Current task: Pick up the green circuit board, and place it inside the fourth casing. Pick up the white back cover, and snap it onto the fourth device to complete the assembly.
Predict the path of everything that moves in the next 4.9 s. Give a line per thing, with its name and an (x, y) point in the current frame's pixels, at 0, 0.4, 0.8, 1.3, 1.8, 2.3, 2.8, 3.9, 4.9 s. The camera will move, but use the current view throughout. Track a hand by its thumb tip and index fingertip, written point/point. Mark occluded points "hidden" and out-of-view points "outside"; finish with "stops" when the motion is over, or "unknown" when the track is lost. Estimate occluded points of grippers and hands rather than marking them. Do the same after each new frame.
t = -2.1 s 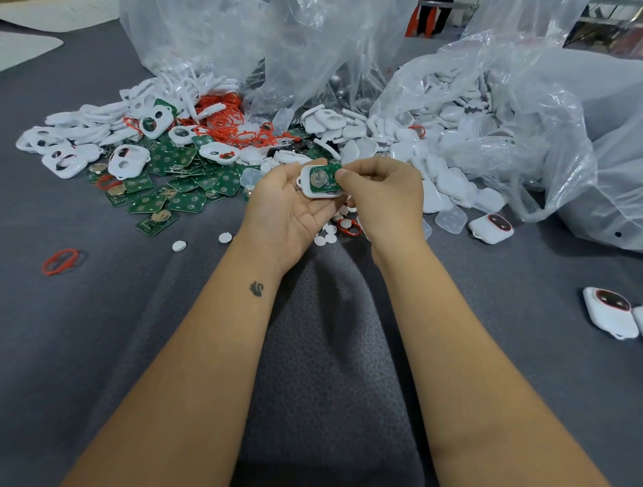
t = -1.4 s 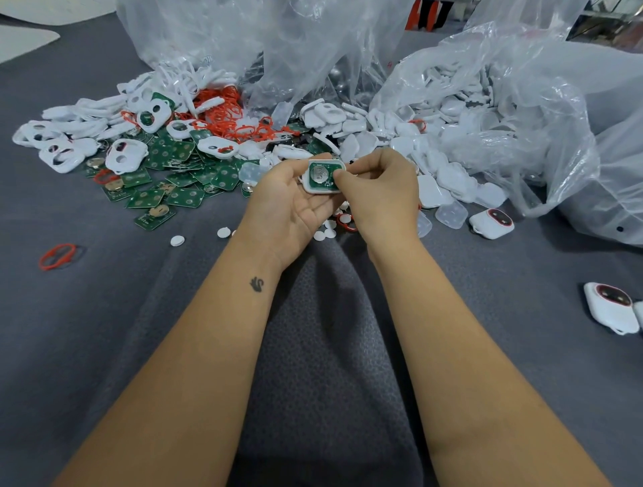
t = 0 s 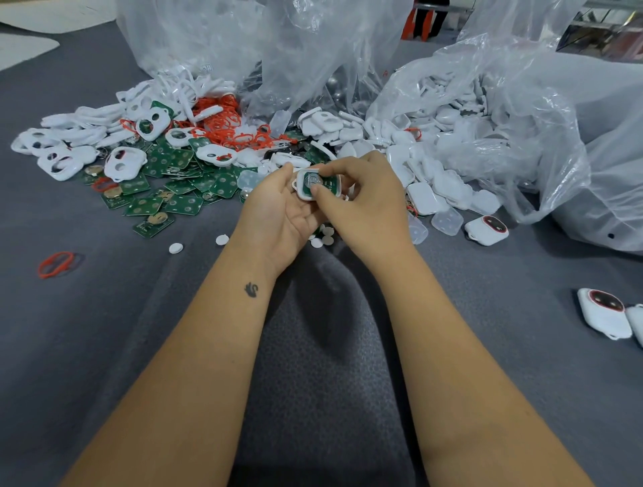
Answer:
green circuit board: (321, 185) (321, 187) (326, 189) (326, 187) (315, 193) (312, 179) (317, 181) (311, 177) (309, 171)
white front casing: (315, 186) (316, 187) (319, 188) (319, 188) (312, 191) (310, 183) (314, 184) (308, 180) (307, 175)
left hand: (293, 165)/(329, 167) (293, 166)/(332, 172) (300, 167)/(336, 173) (305, 168)/(334, 171) (323, 185)/(333, 183) (309, 178)/(323, 176) (312, 179)/(325, 174) (306, 175)/(316, 165) (306, 172)/(315, 161)
right hand: (313, 184)/(315, 170) (323, 185)/(316, 178) (315, 187)/(320, 178) (318, 187)/(321, 179) (326, 186)/(315, 181) (421, 196)/(435, 175) (347, 173)/(366, 132) (336, 184)/(341, 144) (340, 183)/(337, 159)

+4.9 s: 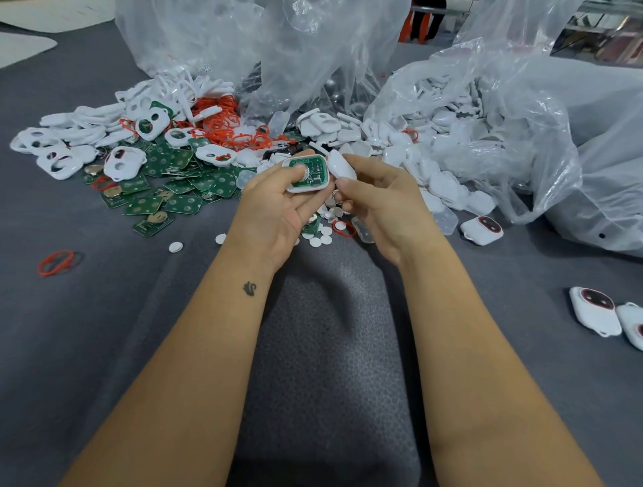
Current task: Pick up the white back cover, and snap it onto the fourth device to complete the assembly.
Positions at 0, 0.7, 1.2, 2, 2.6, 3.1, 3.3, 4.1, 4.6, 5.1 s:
green circuit board: (308, 172) (311, 185) hidden hidden hidden hidden hidden hidden hidden hidden
white front casing: (306, 176) (308, 189) (317, 192) (316, 196) (328, 184) (327, 185) (328, 182) (323, 165) (329, 162) (328, 174)
white back cover: (341, 167) (328, 167) (321, 186) (318, 192) (329, 179) (327, 181) (328, 178) (322, 159) (330, 157) (330, 168)
left hand: (305, 172)/(314, 162) (287, 162)/(324, 168) (290, 167)/(331, 177) (314, 183)/(332, 183) (324, 174)/(347, 166) (319, 168)/(324, 166) (318, 170)/(322, 163) (314, 172)/(316, 158) (318, 161)/(324, 143) (311, 167)/(323, 157)
right hand: (339, 184)/(336, 160) (327, 185)/(331, 154) (323, 203)/(319, 169) (315, 205)/(316, 168) (341, 153)/(320, 169) (334, 160)/(319, 175) (337, 160)/(322, 169) (335, 167)/(331, 148) (328, 173)/(327, 147) (324, 174)/(319, 161)

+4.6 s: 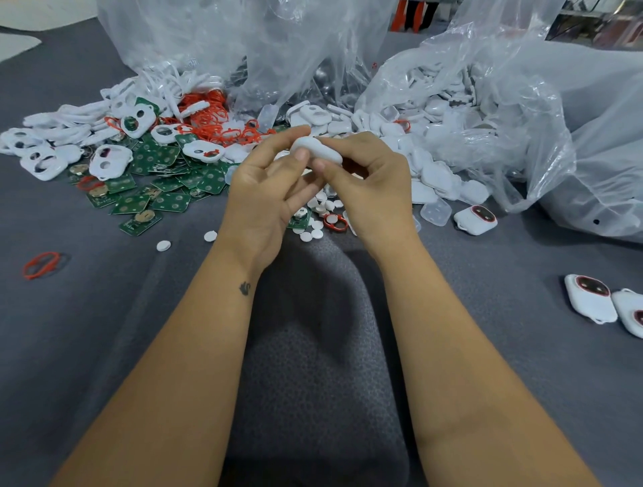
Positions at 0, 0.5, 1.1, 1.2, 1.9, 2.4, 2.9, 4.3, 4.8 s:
white front casing: (316, 154) (316, 167) (323, 157) (324, 157) (346, 180) (455, 227) (607, 261) (462, 219) (461, 221)
left hand: (305, 153)/(311, 134) (299, 160)/(310, 149) (304, 167)/(304, 151) (305, 169)/(305, 151) (324, 178)/(329, 152) (424, 220)/(441, 198) (574, 265)/(583, 241) (446, 221)/(452, 195) (446, 219)/(450, 196)
right hand: (316, 165)/(314, 138) (312, 166)/(306, 153) (343, 173)/(335, 137) (341, 163)/(340, 133) (339, 193)/(353, 174) (453, 234)/(457, 214) (597, 268)/(600, 239) (464, 220)/(460, 202) (447, 234)/(450, 205)

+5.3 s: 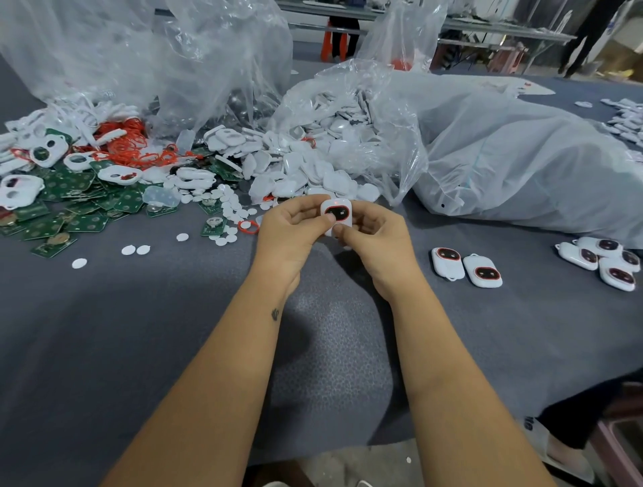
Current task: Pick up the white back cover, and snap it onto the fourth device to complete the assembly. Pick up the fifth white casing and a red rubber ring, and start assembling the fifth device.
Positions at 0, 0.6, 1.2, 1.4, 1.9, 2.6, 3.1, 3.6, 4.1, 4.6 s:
white front casing: (337, 215) (337, 216) (347, 214) (437, 226) (507, 245) (475, 238) stops
white front casing: (120, 175) (120, 175) (120, 175) (120, 175) (120, 175) (120, 175) (120, 175) (141, 177) (161, 179) (146, 165)
small clear plastic case: (161, 197) (161, 197) (161, 197) (161, 197) (161, 197) (172, 195) (180, 193) (214, 203) stops
left hand: (332, 219)/(330, 198) (331, 219)/(330, 200) (334, 213)/(336, 196) (347, 224)/(354, 216) (345, 228)/(360, 225) (164, 192)/(180, 180) (180, 189)/(185, 177) (135, 168)/(143, 150) (172, 186)/(172, 173) (159, 169)/(156, 181)
right hand: (335, 229)/(333, 206) (335, 229)/(332, 209) (349, 217)/(342, 211) (439, 222)/(439, 210) (501, 253)/(504, 241) (252, 196)/(247, 173) (260, 178)/(259, 174) (230, 204)/(223, 188) (218, 210)/(214, 209) (220, 206)/(215, 207)

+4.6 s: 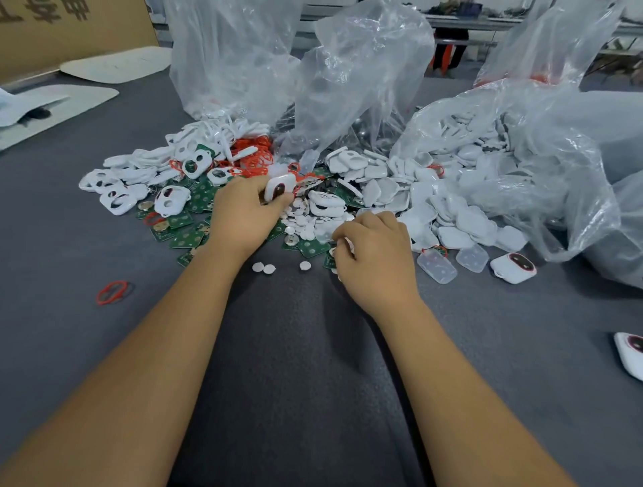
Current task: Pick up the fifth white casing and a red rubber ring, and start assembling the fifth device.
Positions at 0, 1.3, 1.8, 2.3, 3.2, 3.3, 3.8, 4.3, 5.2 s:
white front casing: (279, 187) (239, 174) (258, 172) (303, 185) (325, 209) (323, 207) (322, 204) (335, 202) (353, 239)
red rubber ring: hidden hidden (300, 179) (358, 199) (356, 216) (358, 216) (362, 201) (384, 205) (387, 211)
left hand: (290, 192)/(286, 204) (257, 178)/(263, 203) (260, 189)/(271, 184) (314, 204)/(299, 176) (349, 214)/(353, 205) (350, 211)/(351, 202) (352, 201)/(352, 192) (336, 196)/(340, 194) (374, 207)/(376, 223)
right hand: (346, 238)/(338, 236) (316, 195)/(312, 182) (309, 179)/(308, 182) (365, 205)/(363, 224) (362, 226)/(361, 198) (365, 221)/(365, 199) (364, 214)/(368, 201) (384, 205)/(383, 189) (374, 206)/(378, 195)

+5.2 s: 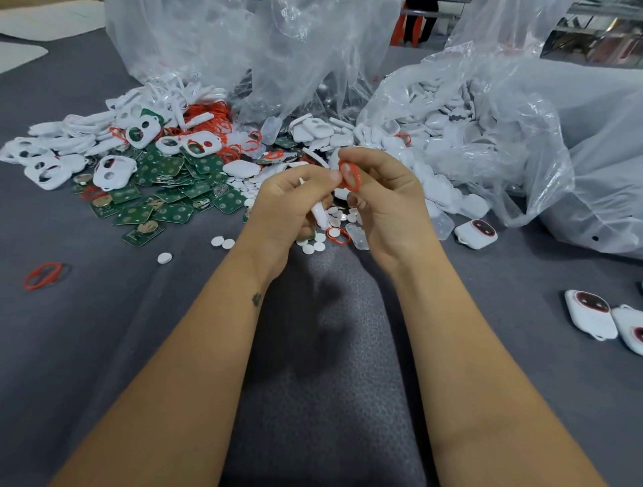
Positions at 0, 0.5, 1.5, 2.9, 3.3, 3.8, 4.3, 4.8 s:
white front casing: (314, 206) (308, 203) (306, 186) (309, 181) (308, 184) (311, 175) (309, 180) (305, 185)
red rubber ring: (350, 176) (323, 174) (332, 183) (329, 188) (327, 193) (323, 181) (325, 188) (320, 191)
left hand: (336, 172)/(338, 189) (319, 177)/(322, 195) (307, 172)/(313, 169) (324, 188)/(329, 179) (320, 193)/(329, 181) (319, 180)/(320, 163) (322, 186)/(324, 171) (318, 192)/(322, 175)
right hand: (337, 171)/(338, 157) (322, 200)/(321, 159) (325, 202)/(331, 169) (322, 197)/(323, 176) (314, 208)/(320, 183) (340, 177)/(330, 167) (336, 183)/(329, 178) (330, 194)/(330, 198)

